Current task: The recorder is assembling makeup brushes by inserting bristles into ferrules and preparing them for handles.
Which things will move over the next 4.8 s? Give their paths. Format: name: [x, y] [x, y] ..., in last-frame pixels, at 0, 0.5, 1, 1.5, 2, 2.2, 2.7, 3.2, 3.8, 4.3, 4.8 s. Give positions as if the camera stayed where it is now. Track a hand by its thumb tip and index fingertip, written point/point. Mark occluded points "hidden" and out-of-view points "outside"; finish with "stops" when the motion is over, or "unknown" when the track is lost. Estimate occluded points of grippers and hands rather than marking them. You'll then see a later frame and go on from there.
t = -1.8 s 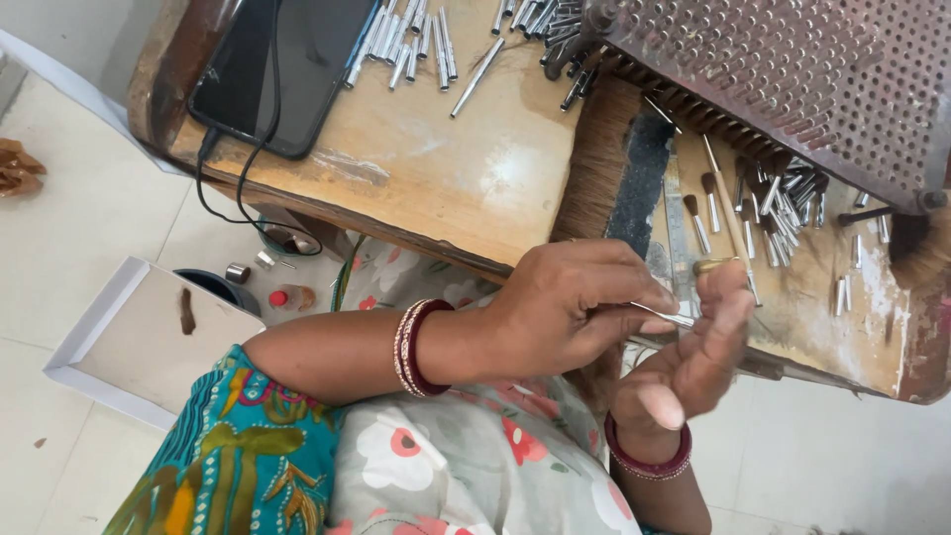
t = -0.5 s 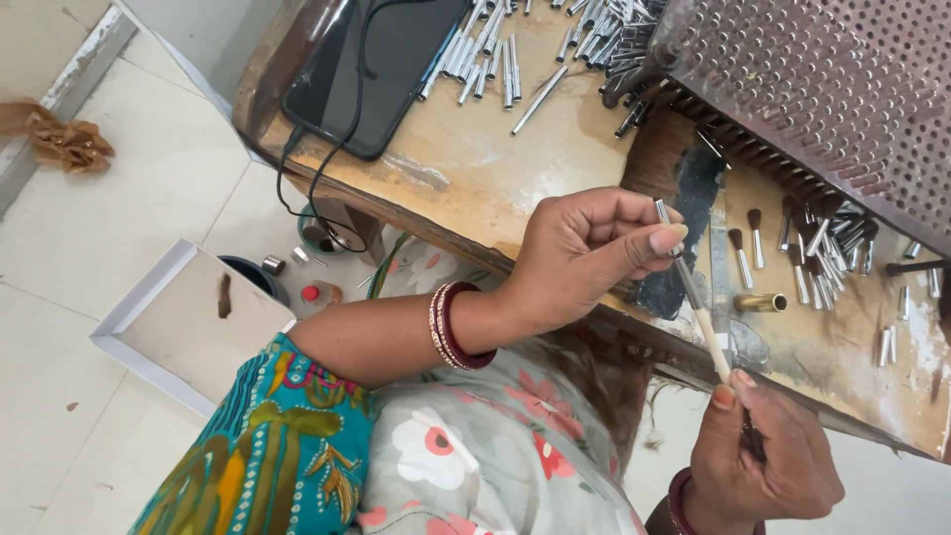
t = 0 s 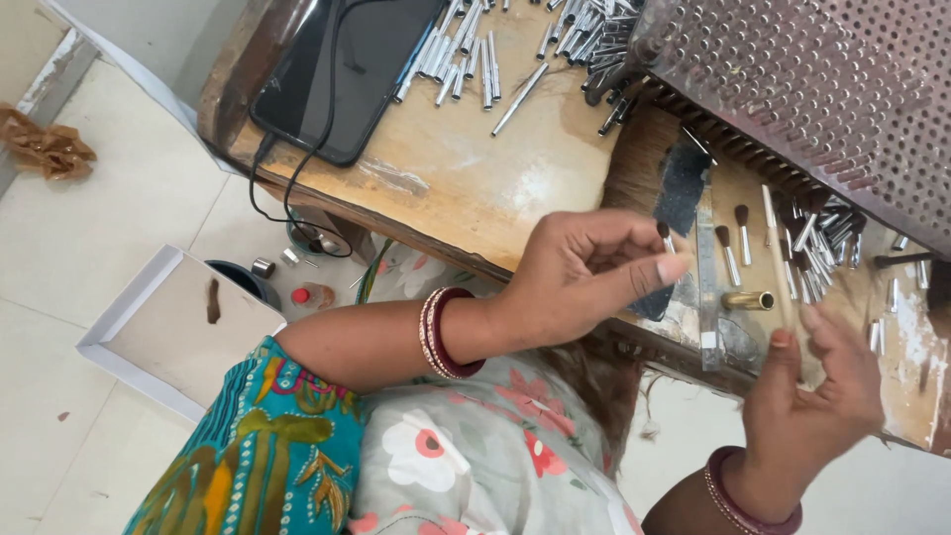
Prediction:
silver ferrule with brown bristles: [669, 245] [693, 353] [681, 356] [708, 352] [706, 375] [705, 374] [707, 369] [703, 344] [728, 280] [751, 220] [751, 220]
left hand: [666, 260]/[657, 271] [689, 335]/[697, 322] [677, 321]/[674, 327] [696, 364]/[690, 355] [631, 391]/[615, 383] [630, 386]/[619, 381] [697, 384]/[684, 372] [688, 360]/[684, 353] [632, 285]/[668, 178] [593, 223]/[597, 152] [606, 261]/[604, 253]
right hand: [780, 339]/[803, 333] [686, 364]/[705, 349] [676, 376]/[693, 364] [669, 392]/[693, 381] [713, 384]/[717, 382] [714, 384]/[717, 382] [697, 387]/[723, 402] [668, 382]/[696, 368] [661, 298]/[684, 294] [614, 263]/[625, 265] [632, 255]/[647, 266]

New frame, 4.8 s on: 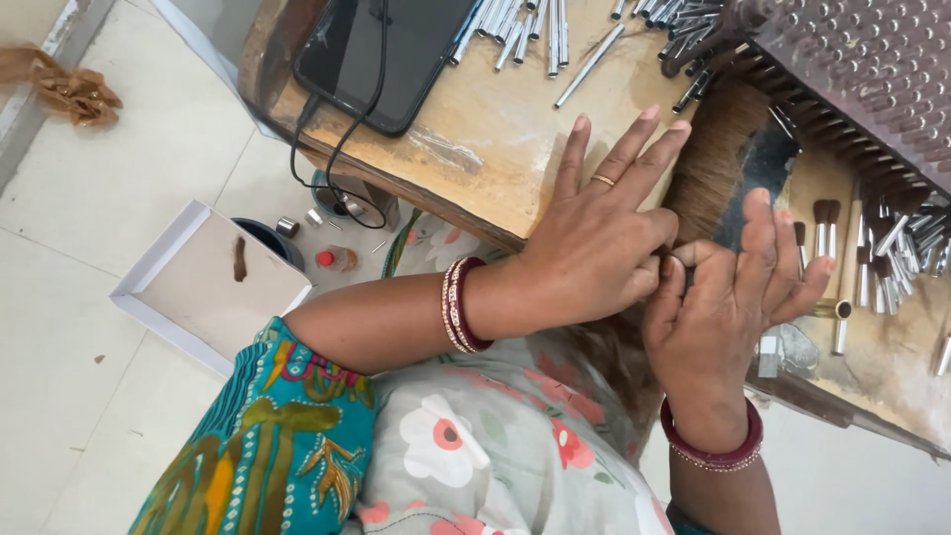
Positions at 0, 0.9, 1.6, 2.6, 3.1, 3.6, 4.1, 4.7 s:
brass shaping cup: [831, 309] [831, 309] hidden [809, 303] [816, 297] [812, 298] [831, 306] [831, 306]
tuft of brown bristles: hidden hidden hidden [816, 304] [825, 297] [828, 300] [863, 313] [827, 370]
left hand: [645, 260]/[644, 251] [767, 344]/[753, 339] [805, 312]/[885, 252] [703, 205]/[672, 205] [677, 186]/[662, 175] [676, 193]/[666, 177] [721, 238]/[713, 218] [815, 356]/[780, 350]
right hand: [674, 254]/[688, 266] [773, 360]/[778, 341] [822, 311]/[818, 317] [770, 292]/[796, 303] [774, 286]/[800, 303] [787, 289]/[814, 296] [881, 317]/[864, 322] [842, 397]/[825, 357]

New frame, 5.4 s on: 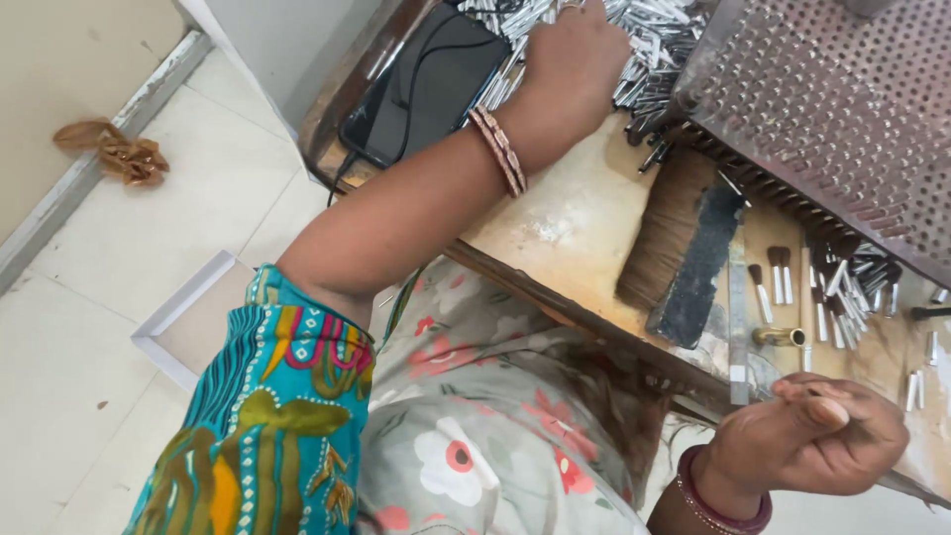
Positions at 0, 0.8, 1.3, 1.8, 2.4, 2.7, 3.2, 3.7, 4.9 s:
thin wooden stick with metal tip: [807, 308] [807, 308] [807, 308] [807, 308] [807, 308] [807, 308] [807, 308] [788, 290] [701, 350]
tuft of brown bristles: [810, 392] [762, 380] [731, 372] [728, 376] hidden hidden hidden hidden hidden
silver ferrule: hidden [705, 403] [714, 358] [713, 364] [710, 360] [704, 354] [723, 380] [650, 221] [662, 251]
left hand: [598, 79]/[607, 60] [705, 419]/[705, 407] [683, 355]/[706, 336] [682, 359]/[704, 341] [684, 356]/[700, 340] [694, 364]/[705, 342] [701, 378]/[715, 367] [659, 244]/[652, 235] [664, 262]/[656, 273]
right hand: [830, 407]/[834, 398] [793, 402]/[785, 392] [760, 386]/[740, 371] [745, 387]/[741, 372] [723, 413]/[767, 354] [720, 405]/[777, 354] [722, 425]/[764, 364] [785, 314]/[800, 317] [725, 386]/[739, 389]

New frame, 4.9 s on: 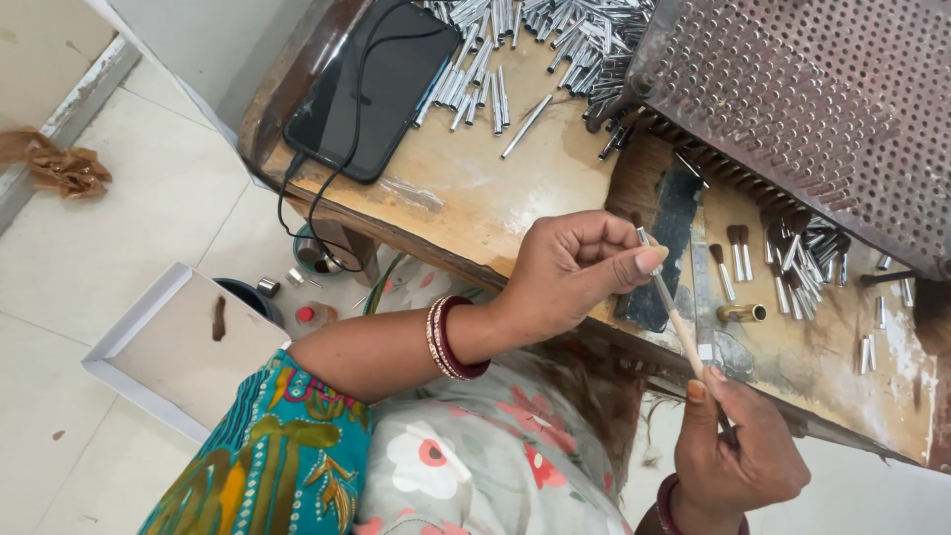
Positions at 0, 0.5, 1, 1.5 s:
thin wooden stick with metal tip: [687, 342] [764, 288] stops
silver ferrule: [646, 245] [697, 356] [686, 366] [682, 370]
left hand: [649, 257]/[641, 268] [697, 368]/[688, 354] [685, 338]/[683, 337] [681, 342]/[682, 337]
right hand: [710, 376]/[724, 378] [686, 383]/[703, 355] [679, 390]/[693, 373] [672, 390]/[684, 378]

